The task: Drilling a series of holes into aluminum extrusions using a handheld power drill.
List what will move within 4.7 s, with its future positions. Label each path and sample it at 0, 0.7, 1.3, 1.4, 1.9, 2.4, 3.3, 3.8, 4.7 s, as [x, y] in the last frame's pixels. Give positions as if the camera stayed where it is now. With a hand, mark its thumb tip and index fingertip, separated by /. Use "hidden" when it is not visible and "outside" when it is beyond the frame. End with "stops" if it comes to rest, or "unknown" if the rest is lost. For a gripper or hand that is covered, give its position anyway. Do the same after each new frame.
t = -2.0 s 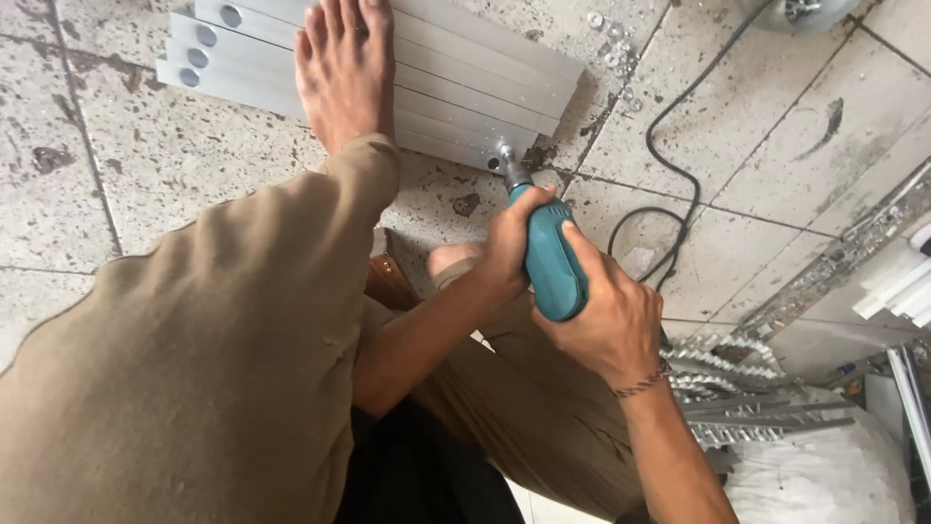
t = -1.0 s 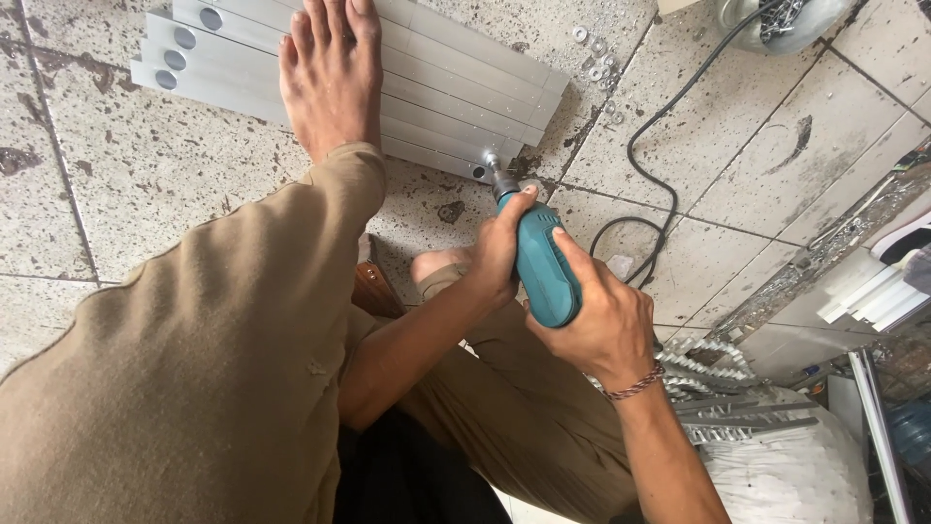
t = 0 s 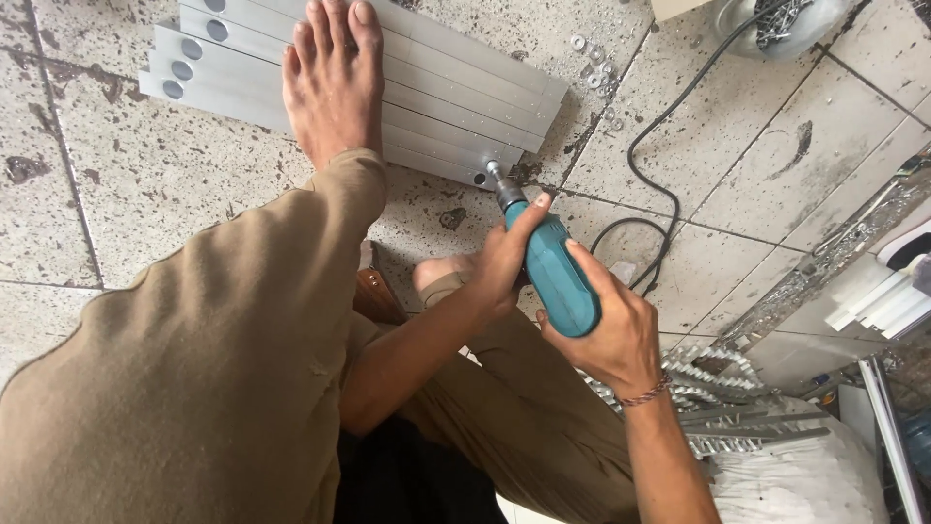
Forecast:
teal corded power drill: [553, 265] [567, 277] [555, 263] [553, 260] [535, 257] [537, 244] [543, 228] [540, 239] [556, 245]
left hand: [546, 199]/[540, 220] [578, 219]/[549, 227] [563, 196]/[545, 215] [561, 193]/[545, 214] [547, 189]/[540, 210] [539, 174]/[538, 196] [540, 152]/[544, 184] [543, 171]/[541, 198] [556, 186]/[546, 208]
right hand: [541, 315]/[570, 238] [545, 325]/[585, 257] [535, 311]/[575, 237] [533, 310]/[574, 236] [513, 306]/[557, 230] [521, 298]/[559, 217] [526, 287]/[560, 209] [534, 296]/[565, 215] [541, 291]/[575, 219]

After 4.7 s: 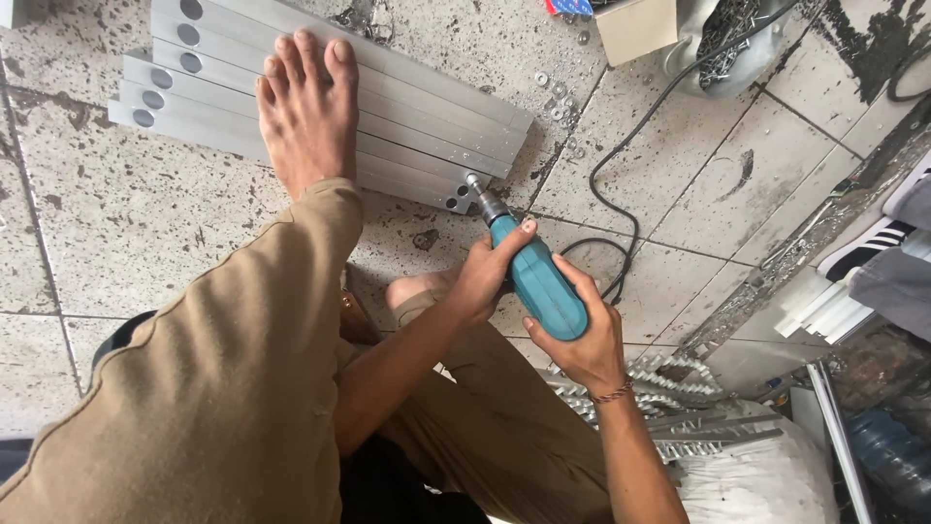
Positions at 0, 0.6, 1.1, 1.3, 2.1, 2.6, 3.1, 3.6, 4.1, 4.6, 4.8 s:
teal corded power drill: [535, 277] [545, 280] [548, 268] [563, 227] [545, 227] [542, 234] [539, 243] [535, 247] [526, 263] [549, 265] [563, 253]
left hand: [535, 223]/[525, 239] [553, 229]/[536, 241] [538, 215]/[539, 229] [525, 186]/[541, 208] [504, 195]/[543, 199] [503, 204]/[538, 199] [522, 188]/[540, 203] [519, 195]/[552, 210] [523, 210]/[545, 220] [545, 205]/[536, 216] [554, 195]/[543, 209]
right hand: [522, 321]/[552, 253] [523, 326]/[565, 264] [530, 306]/[569, 246] [539, 277]/[572, 209] [538, 272]/[567, 199] [531, 276]/[572, 184] [532, 287]/[553, 211] [523, 290]/[544, 215] [512, 311]/[542, 237] [539, 311]/[561, 236] [555, 300]/[572, 223]

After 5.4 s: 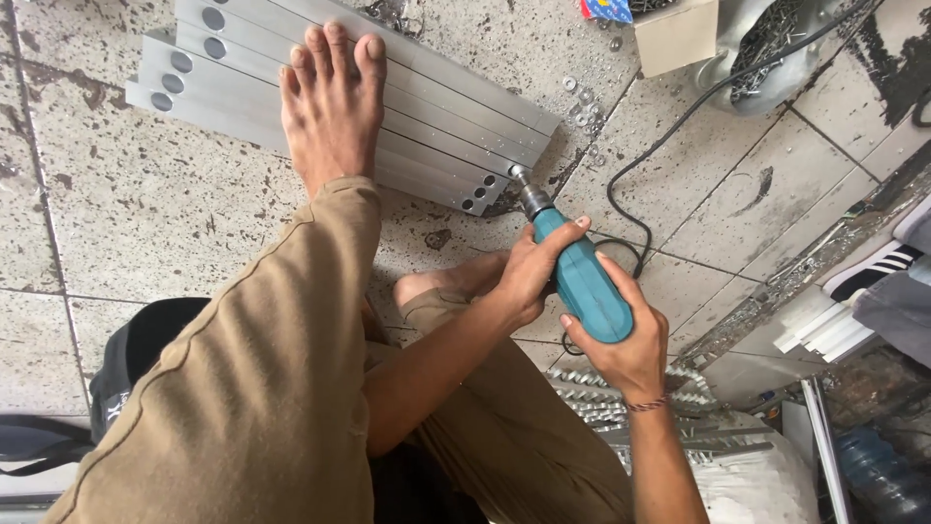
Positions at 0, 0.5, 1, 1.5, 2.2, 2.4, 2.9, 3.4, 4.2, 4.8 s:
teal corded power drill: [580, 274] [589, 288] [583, 269] [584, 268] [583, 256] [586, 240] [562, 203] [566, 195] [560, 212] [552, 221]
left hand: [591, 219]/[563, 225] [602, 237]/[564, 237] [597, 213]/[568, 223] [591, 208]/[562, 222] [585, 192]/[565, 215] [575, 175]/[569, 206] [532, 155]/[563, 174] [532, 155]/[567, 168] [531, 171]/[563, 178] [529, 181]/[558, 179]
right hand: [564, 318]/[603, 253] [570, 333]/[611, 273] [560, 313]/[609, 252] [553, 308]/[603, 250] [555, 294]/[602, 233] [563, 279]/[604, 214] [545, 244]/[576, 175] [556, 242]/[579, 170] [547, 253]/[578, 184] [540, 265]/[575, 193]

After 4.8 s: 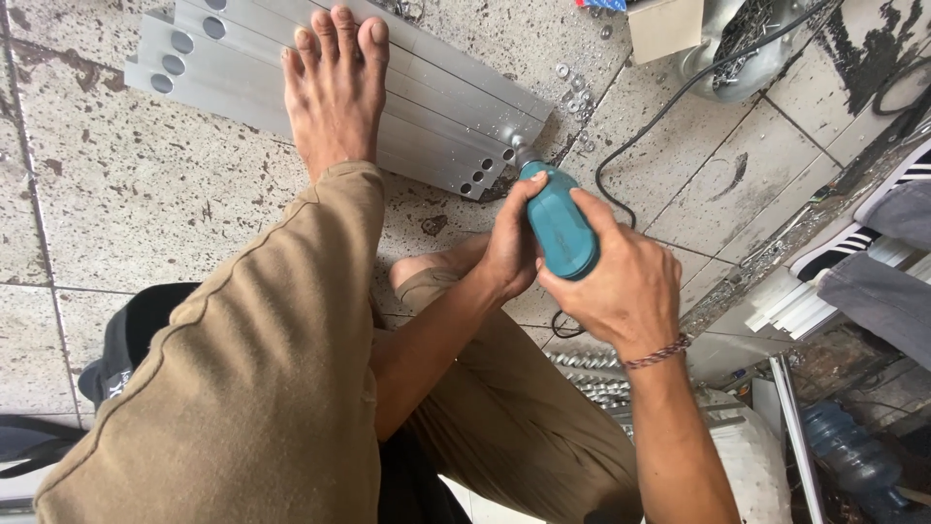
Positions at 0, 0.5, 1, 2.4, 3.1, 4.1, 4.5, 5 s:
teal corded power drill: [556, 220] [562, 226] [570, 241] [589, 194] [575, 242] [578, 248] [581, 246] [611, 202]
left hand: [535, 180]/[559, 178] [549, 170]/[567, 194] [562, 187]/[562, 198] [567, 145]/[568, 171] [575, 203]/[557, 204] [585, 194]/[564, 208] [582, 190]/[566, 205] [562, 204]/[564, 208]
right hand: [545, 263]/[579, 192] [552, 273]/[585, 203] [552, 282]/[588, 213] [576, 240]/[604, 172] [552, 280]/[593, 220] [552, 288]/[601, 232] [556, 286]/[603, 228] [598, 258]/[634, 186]

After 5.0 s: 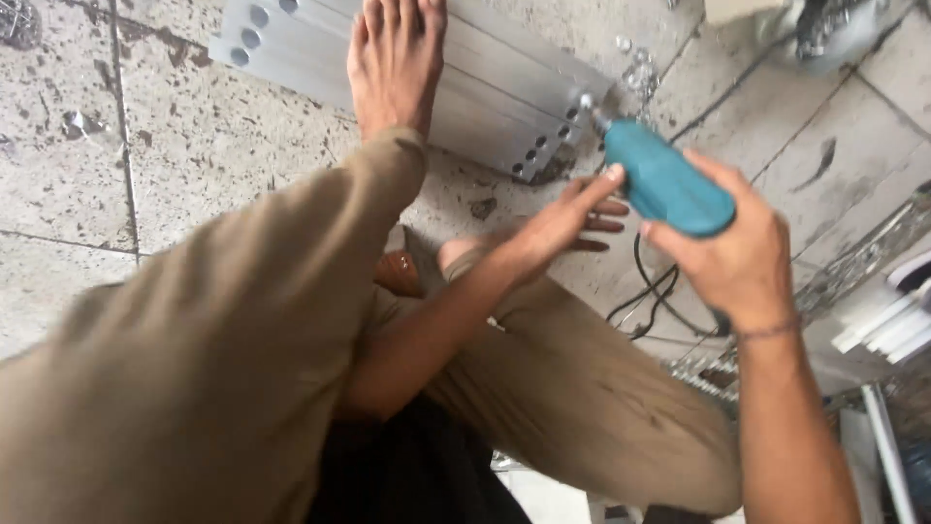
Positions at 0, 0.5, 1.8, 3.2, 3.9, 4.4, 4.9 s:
teal corded power drill: [662, 178] [606, 219] [597, 202] [629, 217] [683, 192] [700, 161] [647, 177]
left hand: [610, 177]/[609, 190] [608, 148]/[611, 166] [585, 151]/[630, 171] [629, 156]/[605, 172] [681, 128]/[640, 154] [671, 109]/[656, 140] [635, 122]/[639, 141]
right hand: [647, 237]/[688, 161] [589, 275]/[630, 193] [568, 259]/[613, 184] [607, 259]/[649, 184] [676, 222]/[697, 164] [701, 202]/[706, 144] [636, 218]/[668, 148]

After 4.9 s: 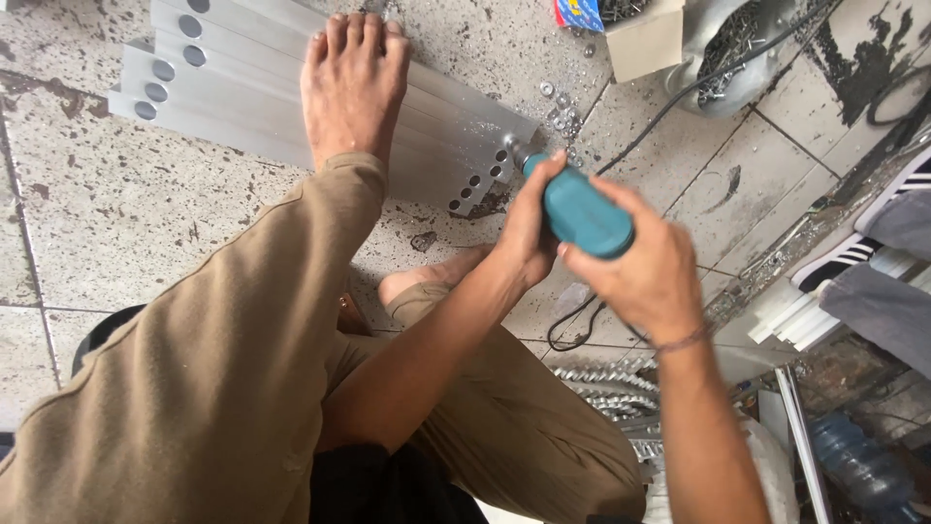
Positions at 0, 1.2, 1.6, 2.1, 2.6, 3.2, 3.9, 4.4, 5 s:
teal corded power drill: [579, 207] [586, 243] [588, 236] [582, 220] [553, 216] [541, 220] [572, 210] [588, 230] [544, 289]
left hand: [562, 155]/[573, 168] [597, 188]/[570, 189] [596, 179]/[578, 185] [582, 153]/[570, 177] [549, 146]/[561, 179] [530, 153]/[570, 182] [574, 155]/[566, 169] [587, 168]/[567, 179] [574, 230]/[569, 235]
right hand: [568, 248]/[595, 180] [560, 286]/[606, 225] [565, 280]/[611, 219] [556, 257]/[603, 195] [529, 260]/[569, 194] [521, 266]/[557, 192] [553, 251]/[593, 185] [576, 274]/[608, 217] [509, 352]/[572, 273]

